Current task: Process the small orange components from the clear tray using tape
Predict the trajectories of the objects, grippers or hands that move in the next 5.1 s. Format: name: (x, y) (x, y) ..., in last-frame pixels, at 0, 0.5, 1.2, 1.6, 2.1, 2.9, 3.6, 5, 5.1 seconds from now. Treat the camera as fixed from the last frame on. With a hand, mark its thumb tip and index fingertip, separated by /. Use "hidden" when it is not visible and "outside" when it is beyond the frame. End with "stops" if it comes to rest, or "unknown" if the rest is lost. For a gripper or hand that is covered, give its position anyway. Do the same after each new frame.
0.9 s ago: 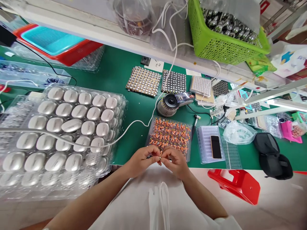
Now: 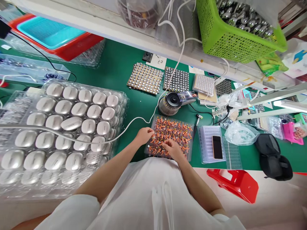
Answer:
small orange component: hidden hidden hidden (153, 137) (159, 139) (149, 133) (158, 135) (167, 147) (166, 146)
left hand: (154, 132)/(154, 134) (154, 128)/(154, 131) (145, 145)/(146, 145) (147, 142)/(149, 139) (158, 141)/(159, 139) (149, 134)/(149, 134) (158, 136)/(159, 135) (164, 151)/(169, 148) (164, 151)/(169, 147)
right hand: (163, 144)/(164, 146) (165, 144)/(165, 146) (153, 138)/(153, 138) (155, 137)/(155, 139) (159, 140)/(159, 141) (166, 104)/(164, 109) (168, 142)/(168, 144) (170, 149)/(171, 153) (169, 149)/(171, 152)

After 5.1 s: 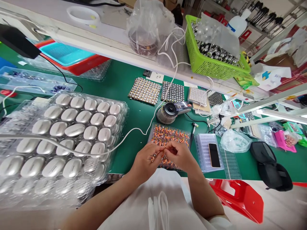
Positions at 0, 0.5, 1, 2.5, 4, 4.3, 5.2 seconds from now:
small orange component: (164, 149) (163, 144) (162, 146) (163, 151) (154, 147) hidden hidden
left hand: (162, 152)/(166, 149) (161, 147)/(162, 145) (160, 149)/(156, 144) (164, 151)/(163, 153) (151, 147)/(152, 148) (151, 146)/(152, 145) (156, 147)/(158, 145)
right hand: (166, 151)/(168, 154) (166, 146)/(165, 141) (166, 146)/(164, 145) (166, 154)/(165, 151) (155, 151)/(158, 149) (157, 150)/(158, 149) (160, 149)/(159, 152)

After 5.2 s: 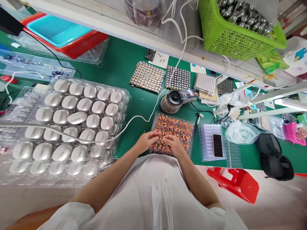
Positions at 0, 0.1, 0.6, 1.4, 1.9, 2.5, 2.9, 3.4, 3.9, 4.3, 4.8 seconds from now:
small orange component: (161, 136) (162, 137) (162, 134) (156, 128) (159, 126) (175, 138) (174, 137) (173, 137) (173, 137) (172, 138) (170, 139)
left hand: (159, 137)/(161, 135) (161, 139)/(163, 136) (161, 134)/(159, 135) (155, 129)/(155, 129) (159, 127)/(159, 127) (174, 139)/(174, 136) (171, 140)/(173, 136) (171, 140)/(173, 136) (171, 142)/(173, 136) (172, 141)/(170, 137) (169, 141)/(168, 139)
right hand: (163, 138)/(162, 141) (164, 139)/(164, 141) (165, 136)/(164, 135) (165, 98)/(165, 100) (173, 114)/(173, 117) (179, 141)/(178, 139) (176, 138)/(176, 138) (176, 138)/(176, 138) (175, 137)/(175, 137) (173, 138)/(173, 136) (171, 137)/(172, 132)

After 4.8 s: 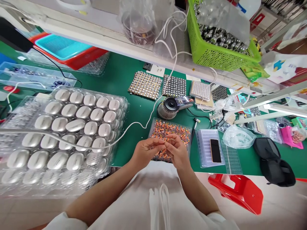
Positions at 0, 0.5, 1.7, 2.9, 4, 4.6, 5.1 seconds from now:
small orange component: (165, 144) (164, 147) (161, 153) (158, 143) hidden hidden hidden
small orange component: hidden hidden hidden hidden (163, 142) (153, 136) (147, 133)
left hand: (164, 146)/(163, 144) (163, 148)/(160, 144) (162, 152)/(161, 153) (155, 140)/(156, 142) (160, 144)/(163, 141) (151, 138)/(153, 138) (145, 135)/(146, 135)
right hand: (166, 143)/(167, 137) (166, 148)/(165, 145) (162, 154)/(165, 147) (162, 144)/(162, 144) (165, 143)/(164, 144) (171, 120)/(169, 120) (161, 101)/(161, 102)

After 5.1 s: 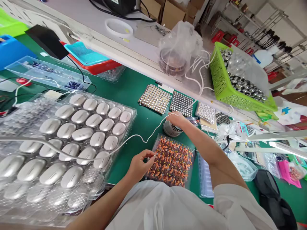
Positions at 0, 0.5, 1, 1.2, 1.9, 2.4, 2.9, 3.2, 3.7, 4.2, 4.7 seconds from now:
small orange component: (156, 155) (156, 154) (183, 162) (189, 174) (184, 174) (182, 172) (181, 171) (180, 172) (180, 174) (179, 174) (179, 177)
left hand: (154, 158)/(155, 157) (154, 155)/(155, 155) (182, 164)/(181, 162) (190, 175)/(190, 171) (181, 176)/(182, 172) (181, 176)/(183, 170) (180, 178)/(182, 170) (179, 177)/(180, 171) (177, 177)/(173, 172) (176, 177)/(174, 176) (178, 179)/(177, 178)
right hand: (171, 120)/(170, 121) (171, 123)/(170, 124) (190, 171)/(188, 172) (192, 185)/(190, 182) (186, 177)/(185, 177) (185, 173)/(184, 174) (183, 172)/(183, 172) (181, 171)/(180, 170) (183, 176)/(180, 171) (182, 174)/(182, 174) (181, 177)/(181, 178)

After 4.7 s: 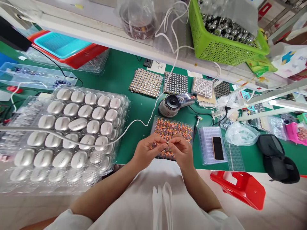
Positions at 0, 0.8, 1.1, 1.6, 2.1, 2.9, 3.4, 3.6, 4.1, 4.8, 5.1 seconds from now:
small orange component: (168, 143) (165, 147) (163, 135) (163, 142) hidden hidden hidden hidden hidden hidden hidden
small orange component: hidden hidden hidden hidden hidden hidden hidden (167, 142) (167, 143) (159, 138) (159, 127)
left hand: (166, 145)/(166, 145) (165, 148)/(167, 145) (161, 136)/(161, 137) (161, 141)/(161, 143) (161, 139)/(162, 140) (170, 141)/(171, 142) (167, 141)/(168, 142) (166, 139)/(167, 140) (166, 142)/(167, 143) (160, 136)/(159, 137) (158, 129)/(158, 128)
right hand: (170, 143)/(170, 144) (165, 149)/(165, 141) (166, 135)/(167, 132) (164, 145)/(165, 144) (169, 142)/(169, 145) (174, 144)/(173, 145) (169, 146)/(168, 144) (170, 147)/(168, 144) (169, 147)/(168, 144) (162, 139)/(162, 139) (164, 127)/(163, 127)

